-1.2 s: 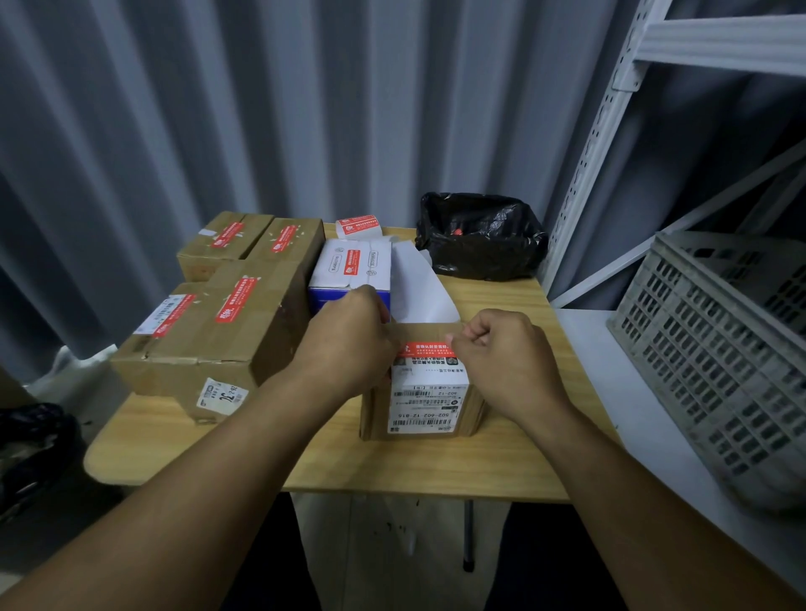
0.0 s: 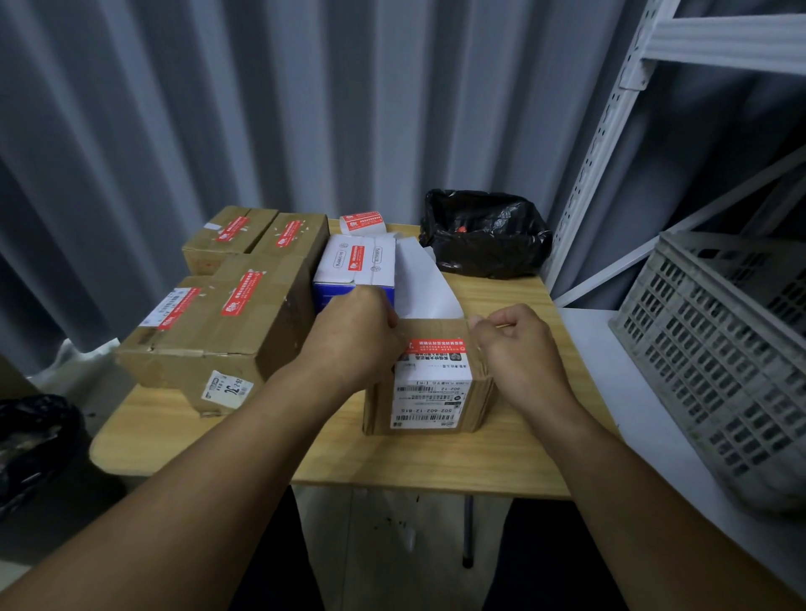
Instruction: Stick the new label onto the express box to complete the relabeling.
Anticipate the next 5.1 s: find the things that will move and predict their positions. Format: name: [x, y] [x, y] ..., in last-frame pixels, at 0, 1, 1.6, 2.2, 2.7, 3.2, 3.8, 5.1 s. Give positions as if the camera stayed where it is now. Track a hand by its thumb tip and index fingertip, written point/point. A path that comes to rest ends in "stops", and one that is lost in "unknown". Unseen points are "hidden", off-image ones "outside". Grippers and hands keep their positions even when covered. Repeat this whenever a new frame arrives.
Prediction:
small cardboard box with white shipping label and red sticker: [428, 377] [418, 377] [415, 378] [419, 379] [425, 379] [424, 382] [408, 379] [331, 351]
left hand: [403, 329]/[400, 329] [384, 322]/[375, 313] [366, 338]/[379, 336] [367, 333]/[382, 332] [405, 325]/[388, 326] [391, 330]/[386, 337] [361, 343]/[344, 337] [261, 327]/[273, 324]
right hand: [467, 316]/[486, 319] [442, 327]/[455, 306] [390, 334]/[435, 311] [392, 335]/[445, 298] [448, 322]/[464, 313] [455, 333]/[455, 331] [444, 329]/[452, 357] [356, 318]/[354, 320]

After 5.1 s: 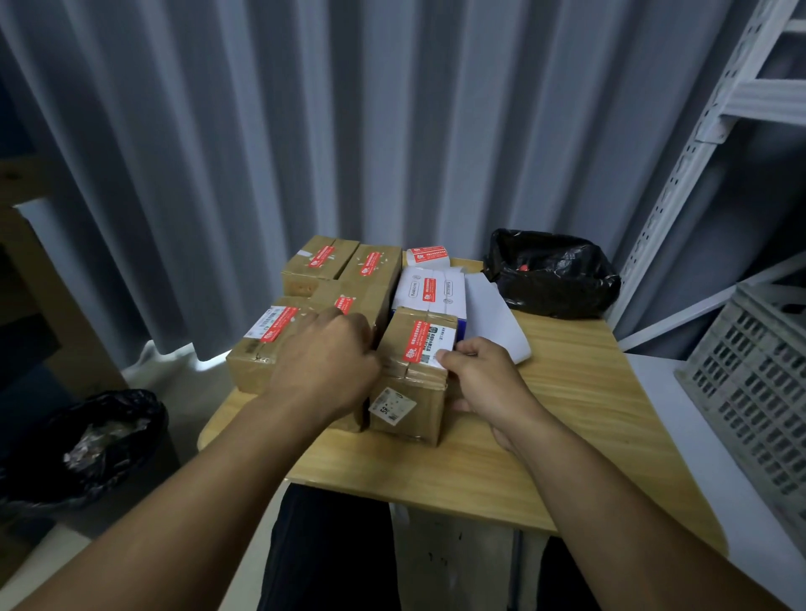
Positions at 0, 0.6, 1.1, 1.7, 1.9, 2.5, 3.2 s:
left hand: [360, 349]/[367, 346] [302, 305]/[319, 284] [274, 338]/[281, 335] [259, 371]/[277, 356] [259, 370]/[268, 357] [297, 314]/[293, 310] [303, 312]/[300, 307]
right hand: [438, 347]/[436, 349] [434, 314]/[441, 305] [346, 301]/[334, 302] [322, 309]/[322, 311] [323, 311]/[324, 312] [331, 299]/[328, 304] [327, 305]/[329, 308]

